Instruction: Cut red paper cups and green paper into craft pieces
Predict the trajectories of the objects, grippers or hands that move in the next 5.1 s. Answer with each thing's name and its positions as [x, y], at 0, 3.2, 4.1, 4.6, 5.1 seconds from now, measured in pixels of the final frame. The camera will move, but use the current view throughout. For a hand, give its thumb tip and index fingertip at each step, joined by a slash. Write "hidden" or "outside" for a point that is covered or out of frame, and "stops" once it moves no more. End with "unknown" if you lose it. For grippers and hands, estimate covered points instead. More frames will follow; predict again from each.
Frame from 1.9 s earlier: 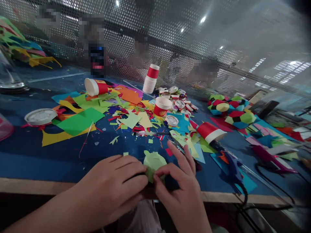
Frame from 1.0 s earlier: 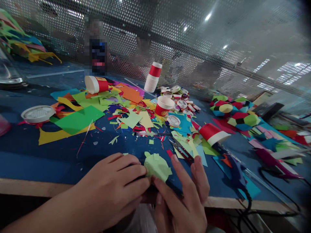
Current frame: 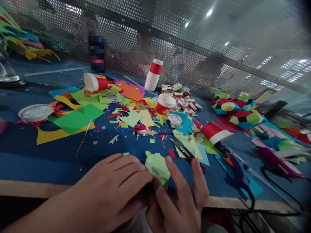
small green paper square: [126, 153] [126, 153] [138, 159] [145, 163] [150, 160]
left hand: [144, 190]/[153, 182] [122, 152]/[122, 147] [126, 154]/[126, 156] [141, 161]/[149, 166] [146, 162]/[149, 161]

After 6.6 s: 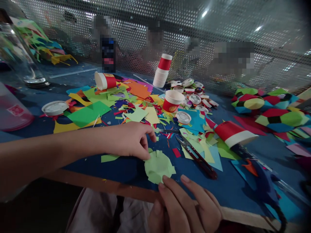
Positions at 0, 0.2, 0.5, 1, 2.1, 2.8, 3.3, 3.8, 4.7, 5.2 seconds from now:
green paper turtle on a cup base: [159, 167] [159, 167] [159, 166] [159, 165] [158, 167] [154, 169] [155, 167] [154, 168] [152, 166] [152, 165]
left hand: [147, 158]/[154, 145] [149, 156]/[153, 143] [147, 137]/[148, 135] [140, 141]/[145, 144] [136, 153]/[146, 162] [135, 151]/[139, 160] [136, 151]/[144, 161] [136, 152]/[144, 160] [134, 151]/[147, 160] [139, 155]/[151, 156]

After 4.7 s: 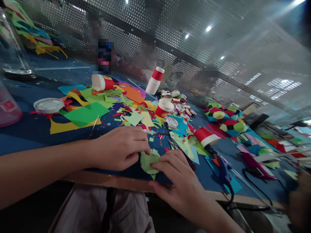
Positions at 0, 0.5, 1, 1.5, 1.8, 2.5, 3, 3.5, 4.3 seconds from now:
green paper turtle on a cup base: [151, 162] [150, 161] [151, 162] [152, 163] [152, 163] [153, 164] [165, 151] [166, 179] [134, 182]
left hand: [137, 149]/[148, 156] [143, 152]/[151, 153] [142, 154]/[150, 155] [141, 156]/[148, 158] [141, 156]/[148, 159] [144, 183]/[161, 138] [166, 145]/[170, 145] [157, 174]/[174, 169] [152, 173]/[135, 153]
right hand: [152, 179]/[150, 171] [151, 179]/[152, 173] [154, 170]/[153, 178] [153, 171]/[149, 169] [155, 172]/[152, 180] [202, 190]/[191, 193] [178, 185]/[196, 167] [159, 185]/[185, 167] [171, 206]/[175, 190]

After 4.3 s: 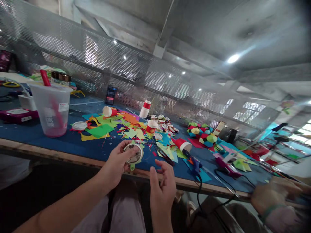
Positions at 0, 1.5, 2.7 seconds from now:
left hand: [140, 147]/[133, 145] [141, 152]/[132, 148] [143, 156]/[135, 154]
right hand: [151, 169]/[154, 163] [149, 161]/[147, 151] [143, 167]/[145, 157]

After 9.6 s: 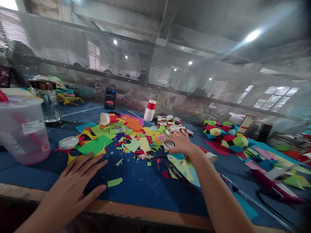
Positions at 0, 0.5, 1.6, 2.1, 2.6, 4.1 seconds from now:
white cut-out cup bottom: [169, 145] [179, 117] hidden hidden hidden hidden
right hand: [167, 144]/[165, 140] [179, 119]/[181, 117] [153, 107]/[156, 105] [153, 109]/[155, 108] [156, 108]/[157, 107] unknown

